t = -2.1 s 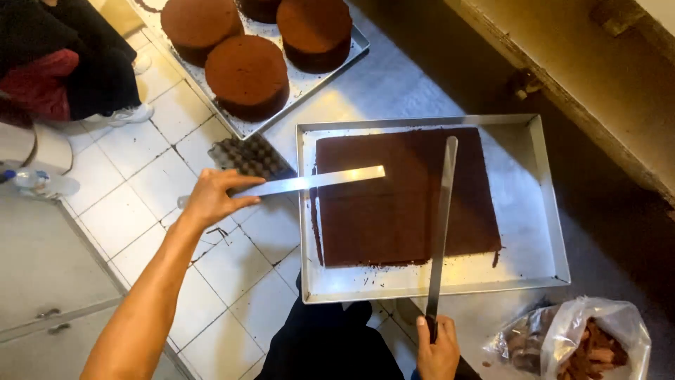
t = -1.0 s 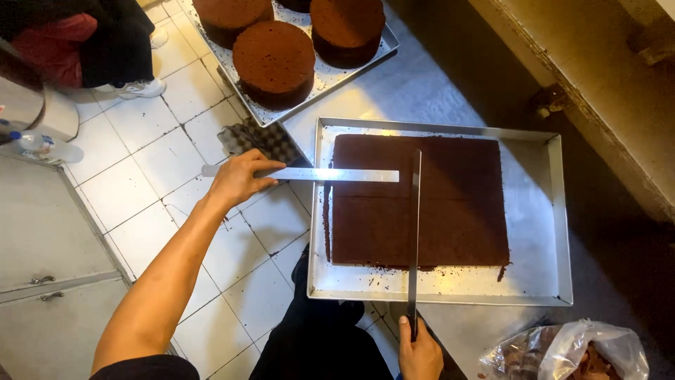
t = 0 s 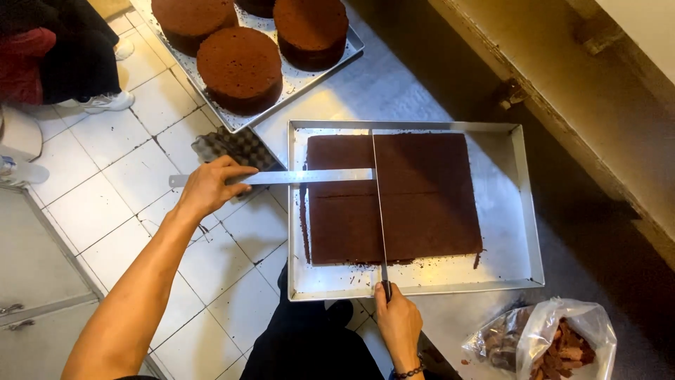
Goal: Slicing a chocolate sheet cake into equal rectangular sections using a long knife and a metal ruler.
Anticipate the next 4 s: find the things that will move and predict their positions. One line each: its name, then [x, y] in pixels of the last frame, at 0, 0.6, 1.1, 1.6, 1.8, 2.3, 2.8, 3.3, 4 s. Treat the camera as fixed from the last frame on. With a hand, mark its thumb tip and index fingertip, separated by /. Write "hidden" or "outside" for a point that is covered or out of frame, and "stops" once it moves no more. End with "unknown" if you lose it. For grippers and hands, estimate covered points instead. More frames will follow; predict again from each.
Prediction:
metal ruler: [272, 177] [272, 238] [270, 240] [272, 238] [271, 238] [366, 212] [382, 216] [386, 214] [388, 211]
long knife with black handle: [380, 215] [378, 218] [377, 218] [376, 216] [376, 216] [375, 215] [374, 216] [368, 203] [375, 255]
left hand: [251, 190]/[254, 171] [247, 254]/[252, 235] [247, 255]/[251, 236] [248, 255]/[252, 236] [248, 254]/[252, 234] [342, 276]/[350, 269] [360, 272]/[367, 268] stops
right hand: [380, 285]/[384, 296] [377, 290]/[383, 297] [377, 290]/[385, 293] [377, 289]/[384, 297] [376, 289]/[383, 296] [376, 286]/[384, 295] [373, 283]/[384, 292] [371, 274]/[380, 285] [378, 322]/[387, 331]

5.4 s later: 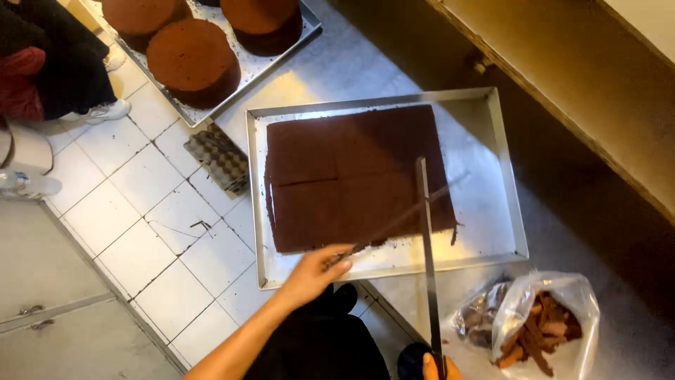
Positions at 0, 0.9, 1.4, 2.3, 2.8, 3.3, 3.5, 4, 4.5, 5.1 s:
metal ruler: [395, 220] [302, 149] [301, 147] [297, 145] [297, 152] [305, 205] [305, 207] [306, 207] [423, 187] [416, 177]
long knife with black handle: [429, 269] [410, 193] [417, 182] [404, 181] stops
left hand: [348, 260]/[351, 249] [288, 159]/[289, 143] [289, 156]/[288, 141] [285, 154]/[285, 140] [283, 162]/[283, 148] [290, 215]/[292, 200] [291, 216]/[292, 201] [294, 219]/[293, 201] [394, 240]/[401, 238] [395, 232]/[402, 229]
right hand: [429, 352]/[432, 351] [410, 264]/[415, 271] [416, 254]/[422, 264] [406, 245]/[413, 255] [404, 244]/[411, 256] [407, 248]/[413, 255] stops

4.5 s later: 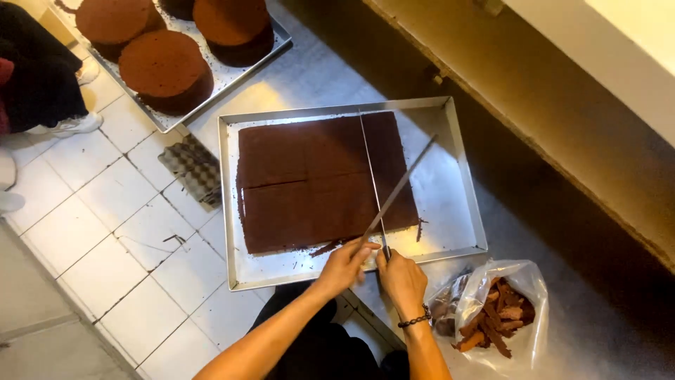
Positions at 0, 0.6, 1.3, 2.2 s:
metal ruler: [394, 195] [389, 185] [392, 191] [437, 316]
long knife with black handle: [374, 187] [375, 190] [388, 266] [555, 356]
left hand: [367, 248]/[376, 245] [369, 240]/[376, 237] [370, 243]/[378, 237] [424, 342]/[434, 325]
right hand: [380, 253]/[388, 260] [382, 254]/[391, 263] [396, 340]/[405, 343] outside

